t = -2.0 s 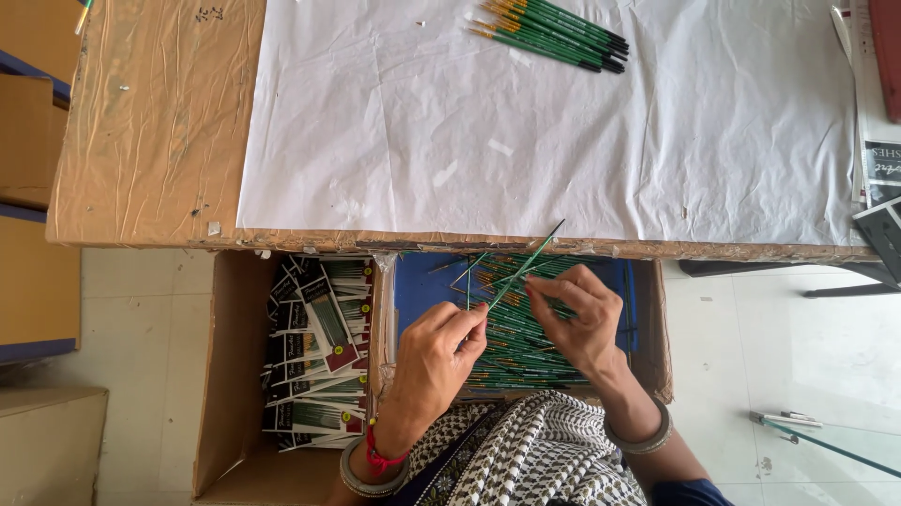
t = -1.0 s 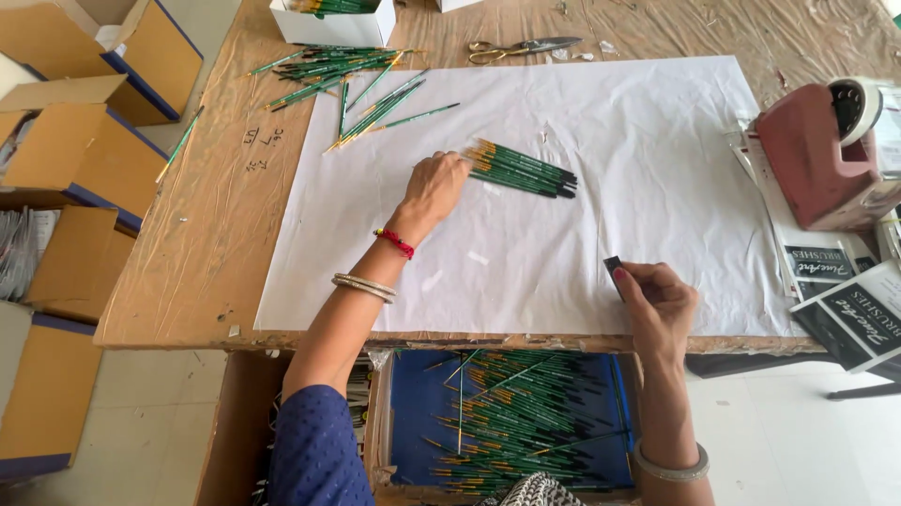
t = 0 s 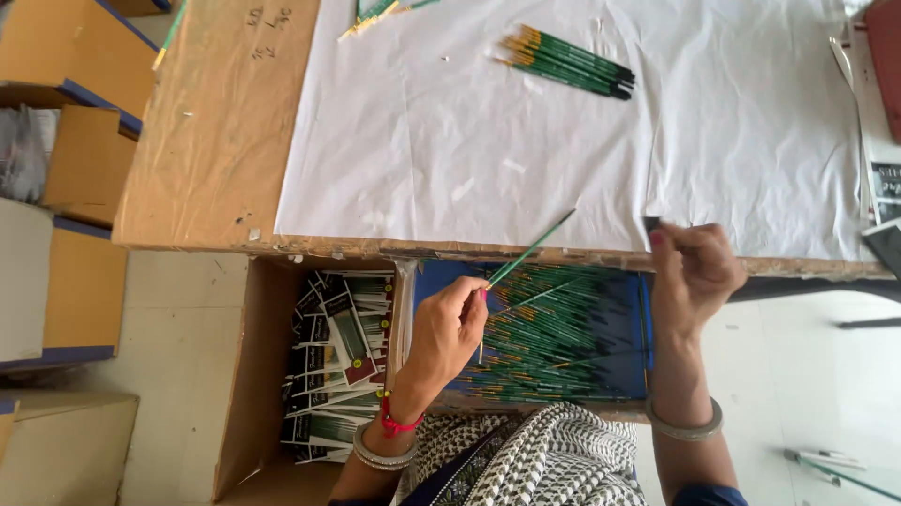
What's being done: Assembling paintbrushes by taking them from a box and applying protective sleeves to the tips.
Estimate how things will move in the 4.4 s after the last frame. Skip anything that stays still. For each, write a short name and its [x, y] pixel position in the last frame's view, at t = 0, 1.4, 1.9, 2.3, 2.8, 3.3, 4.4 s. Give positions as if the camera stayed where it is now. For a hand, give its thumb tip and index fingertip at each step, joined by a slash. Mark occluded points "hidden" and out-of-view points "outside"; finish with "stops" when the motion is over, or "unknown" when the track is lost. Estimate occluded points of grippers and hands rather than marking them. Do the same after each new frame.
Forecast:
small metal blade: [653, 226] [505, 280] [501, 291] [514, 275] [516, 273] [520, 264] [664, 176]
green paintbrush: [527, 254] [517, 265] [518, 266] [518, 268] [518, 269] [517, 266] [532, 290]
left hand: [488, 297]/[486, 291] [479, 311]/[477, 295] [478, 315]/[477, 299] [478, 316]/[476, 300] [480, 318]/[478, 303] [481, 319]/[479, 305] [484, 306]/[483, 292]
right hand: [659, 234]/[662, 234] [515, 288]/[512, 272] [511, 300]/[509, 286] [527, 281]/[523, 266] [527, 279]/[525, 265] [526, 278]/[524, 264] [670, 173]/[671, 169]

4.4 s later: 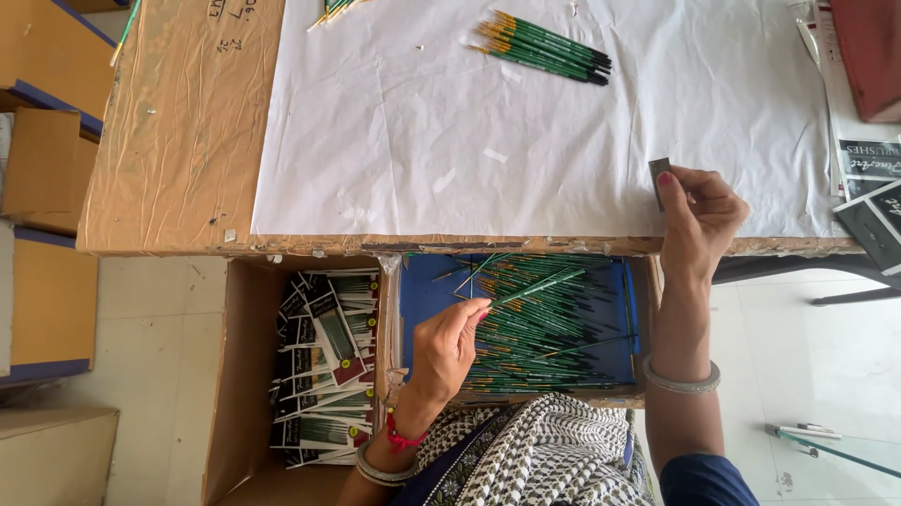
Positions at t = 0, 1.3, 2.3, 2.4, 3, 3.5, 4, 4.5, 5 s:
small metal blade: [660, 177] [718, 141] [660, 171] [661, 170] [669, 173] [680, 174] [540, 283] [515, 264] [515, 266]
bunch of green paintbrushes: [546, 49] [546, 49] [542, 150] [541, 159] [535, 154] stops
green paintbrush: hidden hidden hidden hidden [533, 184] [550, 213] [530, 244] [530, 252] [531, 251]
left hand: [483, 310]/[482, 297] [511, 313]/[512, 296] [549, 182]/[546, 123] [544, 192]/[545, 131] [473, 185]/[480, 178] [488, 233]/[482, 229] [509, 296]/[505, 288] [507, 305]/[502, 305] [509, 308]/[503, 309]
right hand: [666, 174]/[667, 170] [719, 153]/[716, 152] [669, 187]/[671, 174] [667, 186]/[671, 173] [677, 183]/[680, 174] [684, 185]/[687, 176] [551, 294]/[549, 280] [528, 278]/[522, 268] [529, 276]/[523, 266]

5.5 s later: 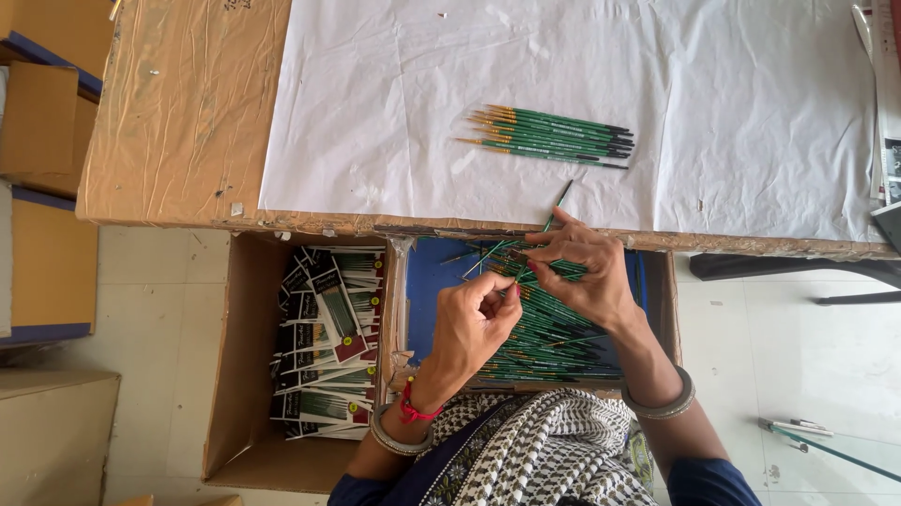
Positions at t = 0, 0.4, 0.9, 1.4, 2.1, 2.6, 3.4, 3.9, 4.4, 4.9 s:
small metal blade: [518, 254] [522, 248] [519, 248] [654, 158] [656, 152] [666, 148] [673, 160] [667, 162] [537, 232] [526, 240]
green paintbrush: [542, 235] [542, 234] [541, 230] [558, 257] [552, 276] hidden hidden hidden hidden hidden
green paintbrush: [545, 156] [545, 156] [545, 156] [545, 156] [551, 159] [558, 182] [533, 243] [530, 241] [527, 243] [524, 246]
left hand: [519, 291]/[511, 293] [519, 293]/[511, 295] [520, 292]/[511, 293] [521, 294]/[516, 279] [488, 150]/[492, 145] [495, 181]/[492, 174] [488, 282]/[485, 270] [492, 285]/[489, 276] [496, 292]/[486, 287] [499, 299]/[489, 296]
right hand: [535, 268]/[530, 258] [537, 258]/[531, 246] [533, 257]/[528, 244] [663, 165]/[667, 163] [668, 161]/[669, 153] [676, 157]/[679, 148] [683, 166]/[686, 162] [675, 169]/[679, 164] [549, 244]/[545, 231] [542, 249]/[534, 240]

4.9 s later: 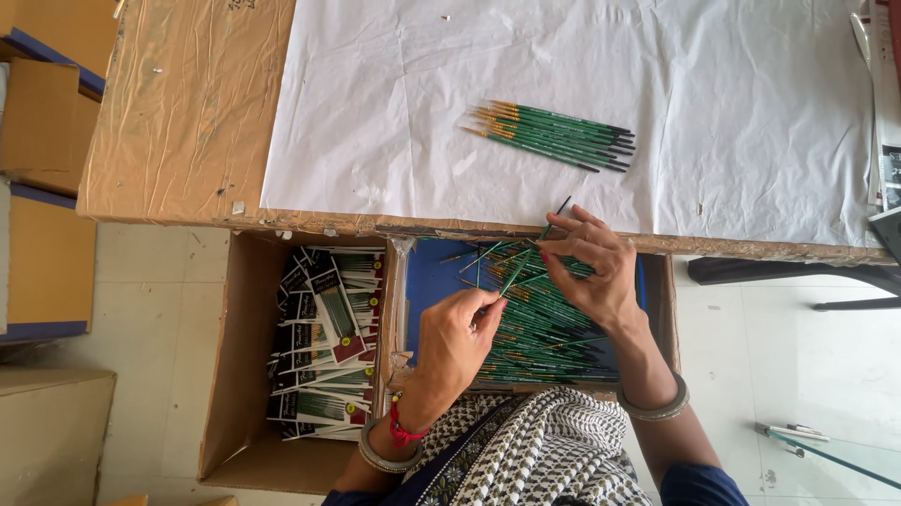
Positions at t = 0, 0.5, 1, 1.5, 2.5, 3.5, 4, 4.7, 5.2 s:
small metal blade: [534, 245] [564, 229] [569, 232] [577, 234] [698, 157] [709, 158] [565, 246] [557, 232] [537, 254]
green paintbrush: [532, 150] [532, 150] [532, 150] [532, 150] [547, 148] [568, 240] [557, 238] [552, 248] [551, 246]
left hand: [506, 303]/[495, 299] [500, 298]/[488, 294] [493, 296]/[479, 299] [495, 298]/[479, 300] [487, 134]/[483, 138] [526, 285]/[525, 270] [522, 289]/[524, 285] [523, 297]/[521, 298] [524, 297]/[519, 301]
right hand: [549, 254]/[541, 244] [574, 235]/[573, 230] [579, 239]/[579, 233] [588, 241]/[590, 237] [711, 170]/[714, 158] [718, 164]/[720, 162] [579, 258]/[576, 244] [566, 252]/[563, 233] [552, 265]/[549, 248]

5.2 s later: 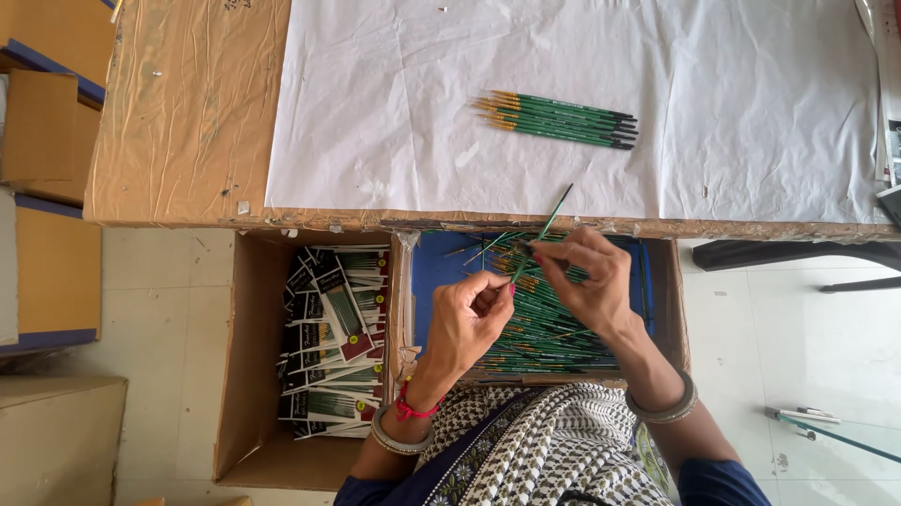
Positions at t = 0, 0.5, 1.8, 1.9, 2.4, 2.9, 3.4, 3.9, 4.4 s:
small metal blade: [525, 247] [582, 213] [584, 210] [690, 171] [723, 141] [721, 138] [719, 149] [723, 142] [729, 143]
green paintbrush: [538, 239] [539, 238] [598, 286] [603, 290] hidden hidden hidden hidden hidden
green paintbrush: hidden hidden hidden hidden hidden [580, 134] [559, 233] outside outside
left hand: [513, 291]/[508, 295] [508, 289]/[508, 287] [567, 294]/[564, 293] [566, 306]/[568, 297] [523, 132]/[530, 124] [514, 125]/[514, 130] [486, 244]/[486, 231] [508, 96]/[509, 96] [515, 136]/[517, 137]
right hand: [541, 258]/[537, 241] [592, 226]/[595, 212] [597, 229]/[599, 222] [689, 182]/[699, 172] [733, 152]/[740, 136] [728, 151]/[736, 136] [725, 159]/[732, 146] [732, 154]/[739, 141] [739, 155]/[747, 140]

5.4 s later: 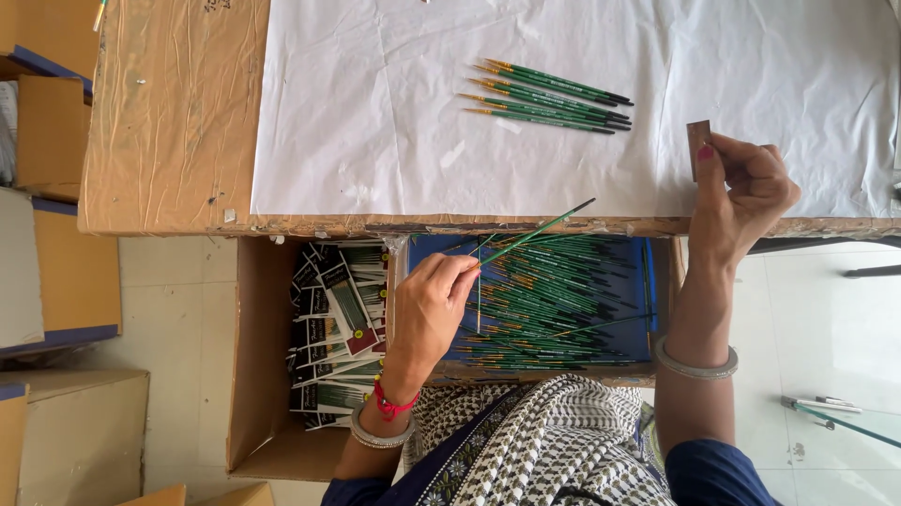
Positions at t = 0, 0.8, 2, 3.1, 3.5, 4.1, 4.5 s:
small metal blade: [698, 141] [522, 242] [507, 245] [659, 174] [669, 122] [708, 133] [670, 160]
green paintbrush: [539, 121] [539, 121] [539, 121] [539, 121] [532, 105] [553, 199] [529, 228]
left hand: [478, 269]/[471, 262] [488, 277]/[479, 274] [484, 284]/[476, 284] [489, 278]/[477, 264] [473, 102]/[475, 101] [496, 236]/[490, 231] [492, 272]/[481, 273]
right hand: [701, 146]/[709, 141] [536, 254]/[530, 245] [520, 256]/[514, 251] [671, 190]/[680, 183] [682, 133]/[684, 122] [712, 141]/[718, 135] [675, 171]/[681, 165]

